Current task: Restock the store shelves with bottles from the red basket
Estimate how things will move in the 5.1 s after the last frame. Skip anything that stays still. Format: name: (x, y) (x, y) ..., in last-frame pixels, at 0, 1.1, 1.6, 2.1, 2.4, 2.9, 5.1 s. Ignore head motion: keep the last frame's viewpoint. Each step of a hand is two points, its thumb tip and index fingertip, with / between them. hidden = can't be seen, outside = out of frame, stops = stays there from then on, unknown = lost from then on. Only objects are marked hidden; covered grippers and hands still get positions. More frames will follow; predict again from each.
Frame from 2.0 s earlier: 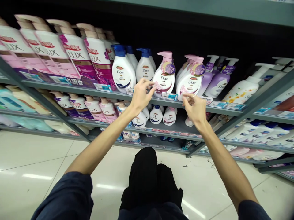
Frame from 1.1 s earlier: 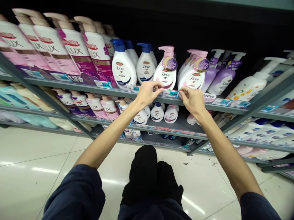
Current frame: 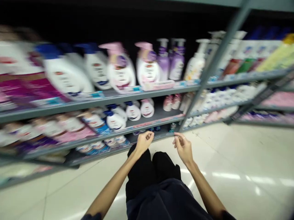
white Dove bottle with blue pump: hidden hidden (232, 167) (169, 147) (160, 155) (147, 142) (133, 116)
left hand: (153, 133)/(153, 135) (180, 154)/(178, 152) (229, 178)/(225, 155) (170, 152)/(165, 138) (161, 160)/(159, 146) (145, 144)/(146, 138) (134, 123)/(125, 115)

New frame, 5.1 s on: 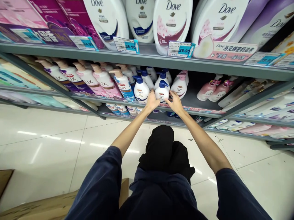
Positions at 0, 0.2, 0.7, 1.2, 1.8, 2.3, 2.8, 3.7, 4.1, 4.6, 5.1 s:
left hand: (160, 100)/(154, 88) (163, 99)/(156, 86) (161, 98)/(157, 85) (162, 98)/(158, 85) (168, 96)/(161, 84) stops
right hand: (163, 99)/(167, 90) (162, 97)/(168, 87) (162, 98)/(166, 87) (163, 98)/(166, 87) (168, 86)/(161, 83) (163, 87)/(166, 88) (168, 89)/(165, 83) (167, 102)/(169, 97) (182, 123)/(181, 117) (166, 100)/(170, 95) unknown

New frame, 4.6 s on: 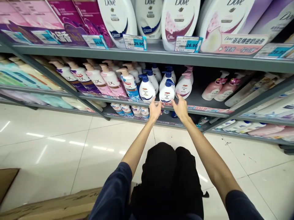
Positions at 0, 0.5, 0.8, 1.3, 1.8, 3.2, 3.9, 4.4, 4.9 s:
white Dove bottle with blue pump: (167, 93) (168, 92) (183, 92) (169, 91) (184, 108) (203, 150) (166, 7) outside outside
left hand: (160, 101)/(155, 96) (167, 98)/(160, 93) (178, 99)/(170, 91) (167, 97)/(160, 92) (182, 114)/(172, 103) (201, 156)/(196, 145) (154, 30)/(153, 29) outside (137, 7)/(137, 4)

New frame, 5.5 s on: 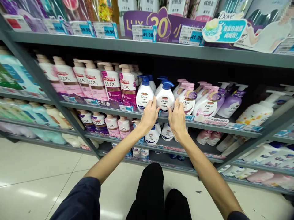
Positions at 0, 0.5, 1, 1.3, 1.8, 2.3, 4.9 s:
left hand: (159, 107)/(157, 96) (160, 100)/(159, 91) (168, 96)/(163, 91) (172, 100)/(171, 93) (184, 103)/(182, 93) (192, 98)/(183, 92) unknown
right hand: (170, 106)/(174, 97) (170, 107)/(172, 98) (169, 105)/(169, 96) (190, 107)/(192, 98) (186, 107)/(192, 98) (208, 109)/(219, 103) unknown

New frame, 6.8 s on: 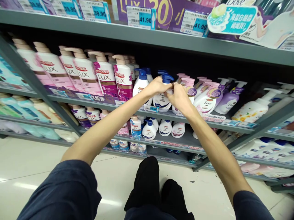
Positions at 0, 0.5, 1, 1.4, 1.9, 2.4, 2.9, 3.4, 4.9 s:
left hand: (173, 87)/(167, 85) (167, 92)/(163, 87) (145, 102)/(148, 99) (166, 92)/(162, 90) (164, 92)/(161, 92) (143, 106)/(142, 105) (145, 103)/(145, 104) (145, 104)/(145, 103) (142, 108)/(142, 106)
right hand: (166, 93)/(167, 90) (167, 93)/(166, 93) (163, 94)/(166, 89) (160, 94)/(166, 88) (163, 94)/(167, 83) (161, 110)/(162, 107) (156, 105)/(157, 108) (157, 104)/(158, 104) (156, 108)/(157, 105)

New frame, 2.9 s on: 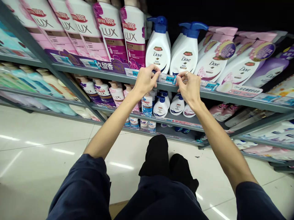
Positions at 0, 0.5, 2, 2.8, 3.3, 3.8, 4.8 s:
blue Clear shampoo bottle: hidden hidden hidden hidden outside hidden (233, 163)
left hand: (162, 71)/(160, 73) (161, 73)/(160, 73) (158, 78)/(157, 77) unknown

